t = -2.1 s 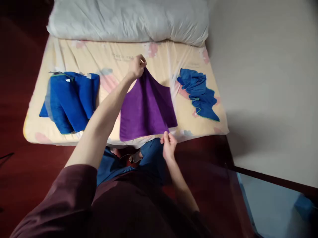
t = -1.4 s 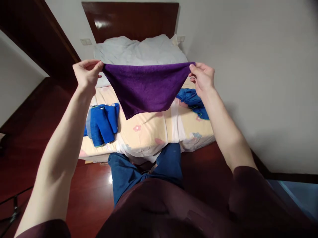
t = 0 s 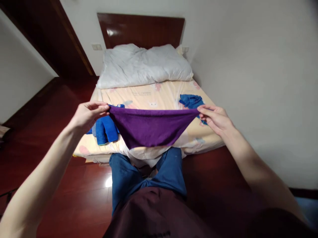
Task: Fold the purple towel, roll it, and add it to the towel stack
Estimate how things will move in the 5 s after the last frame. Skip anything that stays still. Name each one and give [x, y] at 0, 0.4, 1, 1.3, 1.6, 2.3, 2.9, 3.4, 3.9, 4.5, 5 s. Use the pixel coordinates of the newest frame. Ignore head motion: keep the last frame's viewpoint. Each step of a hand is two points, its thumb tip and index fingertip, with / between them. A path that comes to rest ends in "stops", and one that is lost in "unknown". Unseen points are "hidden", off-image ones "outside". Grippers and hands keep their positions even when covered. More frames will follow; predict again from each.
purple towel: [152, 127] [152, 117] [151, 122] [150, 128] [150, 129] [150, 132] stops
left hand: [111, 111]/[108, 107] [125, 95]/[120, 94] [132, 132]/[130, 131] [133, 140]/[130, 139] [130, 142]/[128, 140] [161, 146]/[162, 147] [172, 143]/[172, 144] [171, 143]/[170, 144] [171, 143]/[171, 145] [172, 142]/[172, 143] [171, 141]/[172, 142]
right hand: [197, 110]/[200, 109] [179, 94]/[183, 93] [171, 132]/[174, 132] [169, 140]/[170, 140] [171, 142]/[172, 143] [168, 125]/[168, 125] [164, 117]/[164, 117] [165, 116]/[165, 116] stops

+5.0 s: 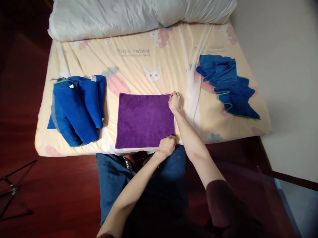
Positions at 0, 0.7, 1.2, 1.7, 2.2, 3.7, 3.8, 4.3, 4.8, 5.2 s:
left hand: [174, 139]/[174, 138] [133, 102]/[128, 94] [136, 130]/[134, 119] [119, 155]/[119, 143] [116, 156]/[119, 148] [115, 138]/[115, 136] [114, 138]/[115, 137] [114, 137]/[115, 135] [116, 138]/[115, 136] [116, 139]/[113, 136]
right hand: [171, 94]/[170, 94] [166, 101]/[169, 93] [159, 123]/[161, 113] [176, 142]/[177, 133] [172, 152]/[170, 144] [176, 139]/[174, 136] [177, 138]/[175, 136] [176, 136]/[174, 135] [175, 135]/[174, 135] [178, 137]/[178, 134]

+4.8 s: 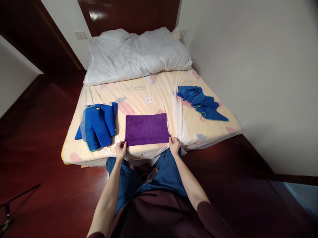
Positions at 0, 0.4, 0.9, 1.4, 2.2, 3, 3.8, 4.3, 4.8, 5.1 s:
left hand: [126, 142]/[125, 142] [126, 143]/[124, 141] [132, 147]/[133, 140] [128, 144]/[130, 138] [127, 145]/[129, 143] [128, 143]/[127, 142] [126, 141]/[126, 144] [127, 142]/[124, 139] [134, 146]/[135, 139] [133, 145]/[135, 137]
right hand: [170, 137]/[170, 139] [172, 137]/[173, 137] [165, 144]/[164, 137] [168, 142]/[165, 135] [171, 145]/[167, 140] [171, 142]/[170, 139] [171, 140]/[170, 142] [172, 141]/[171, 139] [167, 144]/[165, 137] [169, 142]/[166, 136]

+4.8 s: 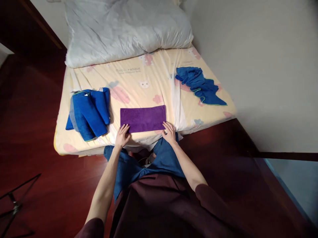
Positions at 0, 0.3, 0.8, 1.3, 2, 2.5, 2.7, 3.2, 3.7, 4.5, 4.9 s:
purple towel: [143, 119] [143, 119] [144, 123] [144, 123] [144, 126] [144, 126] [144, 125] [143, 125] [144, 128] stops
left hand: [130, 134]/[131, 126] [129, 133]/[131, 125] [124, 137]/[127, 130] [122, 131]/[122, 131] [123, 131]/[119, 131] [129, 135]/[127, 127] [132, 135]/[131, 126] [127, 135]/[131, 126] [123, 135]/[123, 129] [123, 130]/[119, 128] [125, 131]/[122, 124]
right hand: [164, 130]/[162, 124] [166, 128]/[163, 122] [167, 131]/[164, 127] [167, 128]/[167, 126] [168, 127]/[168, 127] [164, 130]/[163, 125] [161, 132]/[160, 124] [165, 132]/[161, 126] [166, 131]/[165, 126] [167, 127]/[170, 126] [167, 129]/[168, 123]

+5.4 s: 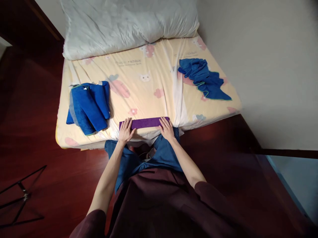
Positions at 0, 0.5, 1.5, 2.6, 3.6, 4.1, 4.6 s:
purple towel: [145, 123] [144, 124] [144, 124] [40, 138] [68, 118] [70, 109] [70, 109]
left hand: [135, 129]/[132, 119] [129, 136]/[124, 132] [127, 124]/[127, 126] outside [24, 113]/outside [128, 162]/[134, 158] [126, 153]/[128, 152]
right hand: [160, 126]/[158, 119] [160, 127]/[159, 119] [164, 126]/[162, 120] [88, 139]/[84, 137] [78, 140]/[78, 131] [142, 145]/[144, 144] [188, 116]/[187, 116]

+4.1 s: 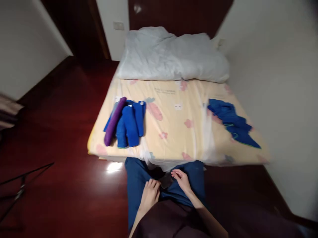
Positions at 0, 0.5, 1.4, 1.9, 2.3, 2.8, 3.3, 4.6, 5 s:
blue towel with green trim: [240, 131] [240, 131] [235, 129] [207, 147] [192, 155] [191, 154] [186, 160] [170, 166] [170, 167]
left hand: [156, 189]/[162, 186] [151, 176]/[152, 175] [154, 178]/[153, 177] [169, 175]/[169, 165] [162, 183]/[163, 178] [156, 176]/[155, 173] [147, 172]/[149, 170] [149, 192]/[142, 189] [144, 190]/[138, 195]
right hand: [172, 172]/[172, 172] [222, 155]/[219, 153] [229, 138]/[224, 135] [180, 170]/[176, 171] [168, 191]/[169, 183] [165, 181]/[166, 181] [156, 207]/[163, 208] [180, 155]/[176, 153] [194, 151]/[191, 149]

